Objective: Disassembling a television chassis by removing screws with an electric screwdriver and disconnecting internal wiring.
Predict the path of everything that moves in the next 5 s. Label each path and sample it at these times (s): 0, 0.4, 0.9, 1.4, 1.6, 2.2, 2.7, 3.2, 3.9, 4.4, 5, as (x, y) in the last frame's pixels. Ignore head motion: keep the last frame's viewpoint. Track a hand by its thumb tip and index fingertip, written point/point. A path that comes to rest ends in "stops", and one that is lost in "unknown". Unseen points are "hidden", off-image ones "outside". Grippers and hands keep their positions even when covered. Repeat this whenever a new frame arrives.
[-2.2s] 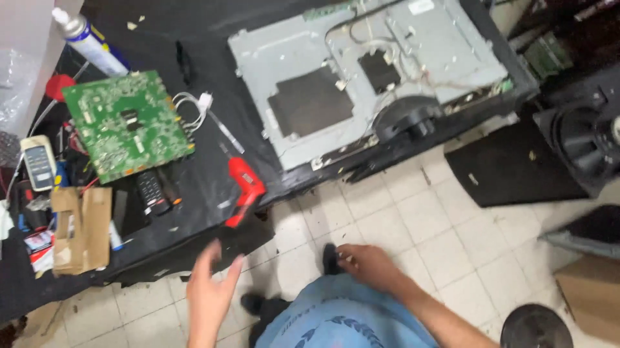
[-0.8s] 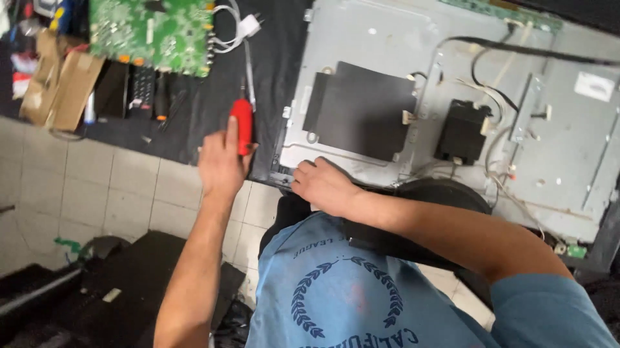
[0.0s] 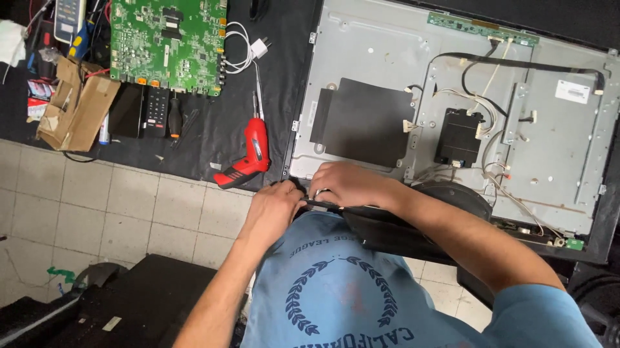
red electric screwdriver: (252, 155) (252, 155) (252, 155) (252, 155) (252, 155) (252, 155) (252, 155) (249, 145) (256, 135) (336, 130) (348, 129)
black button strip: (322, 204) (300, 196) (307, 195) (307, 195) (308, 191) hidden hidden (155, 33) stops
left hand: (308, 203)/(301, 201) (306, 195)/(303, 191) (307, 186)/(308, 187) (308, 183)/(308, 185) (307, 177)/(309, 179) (261, 132)/(260, 135) (149, 35)/(129, 14) (278, 177)/(247, 149) (250, 130)/(246, 137) (276, 123)/(261, 131) (280, 120)/(264, 126)
right hand: (314, 203)/(316, 198) (308, 195)/(313, 193) (315, 180)/(313, 190) (315, 177)/(308, 186) (316, 168)/(310, 178) (317, 170)/(313, 171) (346, 181)/(348, 159) (344, 167)/(341, 151) (304, 141)/(283, 123) (303, 134)/(287, 125) (301, 133)/(288, 121)

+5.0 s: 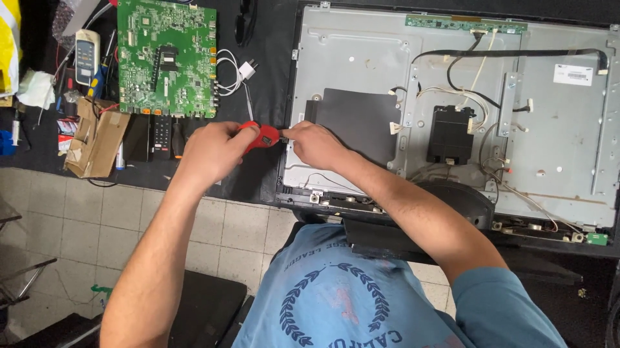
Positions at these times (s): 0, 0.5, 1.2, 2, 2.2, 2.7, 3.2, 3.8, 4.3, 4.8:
red electric screwdriver: (260, 136) (277, 132) (334, 104) (315, 108) (248, 104) (158, 81) (201, 10) outside outside outside
small metal clip: hidden hidden hidden hidden hidden hidden (291, 141) (307, 117) (323, 94) hidden
left hand: (257, 134)/(249, 140) (286, 151)/(267, 139) (278, 145)/(264, 139) (279, 144)/(264, 136) (273, 143)/(263, 135) (265, 136)/(256, 131) (274, 67)/(257, 56) (286, 49)/(269, 43) (289, 45)/(280, 29) (285, 34)/(285, 28)
right hand: (294, 144)/(281, 133) (286, 144)/(290, 141) (284, 142)/(290, 139) (284, 143)/(289, 140) (284, 143)/(289, 139) (286, 142)/(291, 140) (283, 142)/(284, 140) (299, 109)/(300, 102) (326, 76)/(322, 79) (297, 55)/(303, 59)

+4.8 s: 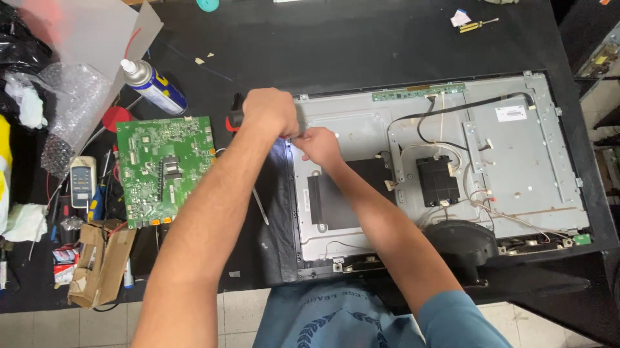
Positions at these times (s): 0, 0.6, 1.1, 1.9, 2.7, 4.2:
red electric screwdriver: (232, 122) (235, 125) (279, 130) (267, 93) (299, 78) (300, 79)
small metal clip: (289, 141) (289, 141) (289, 141) (311, 119) (304, 121) hidden
left hand: (287, 130)/(285, 124) (287, 128)/(286, 121) (283, 127)/(278, 120) (266, 102)/(253, 93) (301, 84)/(287, 71) (308, 78)/(303, 72)
right hand: (292, 139)/(296, 139) (289, 144)/(303, 149) (288, 144)/(289, 140) (314, 118)/(314, 123) (294, 129)/(302, 120) (307, 96)/(311, 98)

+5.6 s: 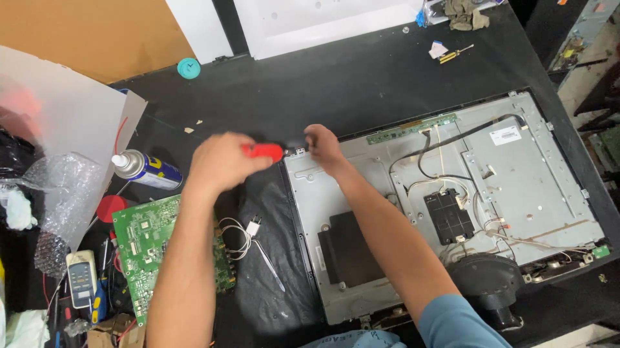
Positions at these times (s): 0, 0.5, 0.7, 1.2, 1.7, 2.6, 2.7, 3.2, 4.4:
red electric screwdriver: (262, 152) (252, 199) (247, 207) (242, 223) (295, 207) (448, 113) (449, 100) (491, 82) (558, 55)
left hand: (271, 165)/(256, 153) (263, 212)/(254, 194) (258, 223)/(251, 203) (249, 238)/(245, 217) (303, 220)/(296, 204) (464, 127)/(431, 113) (463, 116)/(431, 106) (501, 87)/(482, 101) (562, 63)/(549, 73)
right hand: (304, 131)/(302, 135) (301, 159)/(299, 149) (302, 155)/(299, 148) (299, 143)/(299, 139) (483, 107)/(469, 104) (574, 112)/(560, 116) (584, 107)/(572, 117) (537, 91)/(526, 105) (522, 100)/(508, 85)

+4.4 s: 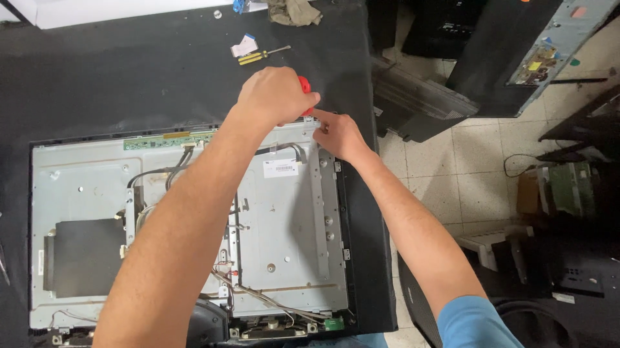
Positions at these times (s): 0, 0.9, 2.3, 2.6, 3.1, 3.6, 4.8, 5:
red electric screwdriver: (304, 90) (259, 109) (270, 115) (277, 109) (288, 99) (266, 112) (335, 152) (332, 151)
left hand: (309, 101)/(294, 110) (311, 104)/(315, 107) (313, 103)/(317, 105) (310, 108)/(310, 109) (295, 104)/(281, 116) (270, 110)/(248, 104) (339, 157)/(321, 166) (337, 157)/(319, 166)
right hand: (320, 132)/(310, 110) (323, 122)/(334, 125) (314, 118)/(329, 119) (310, 117)/(328, 128) (310, 113)/(309, 111) (302, 108)/(310, 110) (356, 101)/(354, 117) (337, 136)/(339, 141)

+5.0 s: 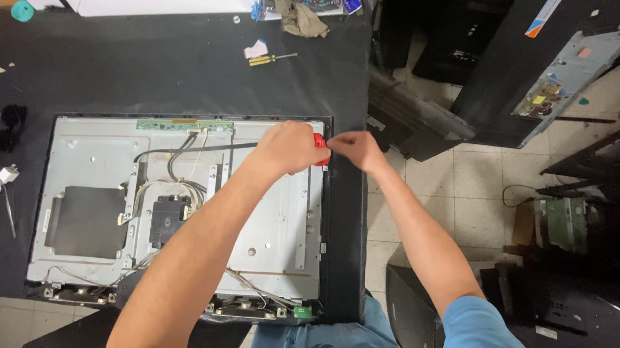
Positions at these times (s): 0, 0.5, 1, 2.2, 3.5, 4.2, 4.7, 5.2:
red electric screwdriver: (319, 149) (335, 161) (279, 160) (276, 163) (307, 240) (307, 256) (306, 258) (318, 264)
small metal clip: (325, 168) hidden hidden hidden (325, 167) (344, 171) hidden hidden
left hand: (322, 154)/(305, 161) (332, 165)/(322, 159) (330, 158)/(325, 164) (329, 158)/(323, 164) (309, 247)/(293, 240) (306, 266)/(294, 259) (307, 270)/(294, 261) (319, 275)/(306, 267)
right hand: (327, 138)/(330, 143) (331, 168)/(337, 168) (336, 166)/(348, 175) (341, 168)/(350, 176) (323, 166)/(324, 159) (349, 169)/(344, 173) (333, 194)/(333, 200) (324, 252)/(327, 239)

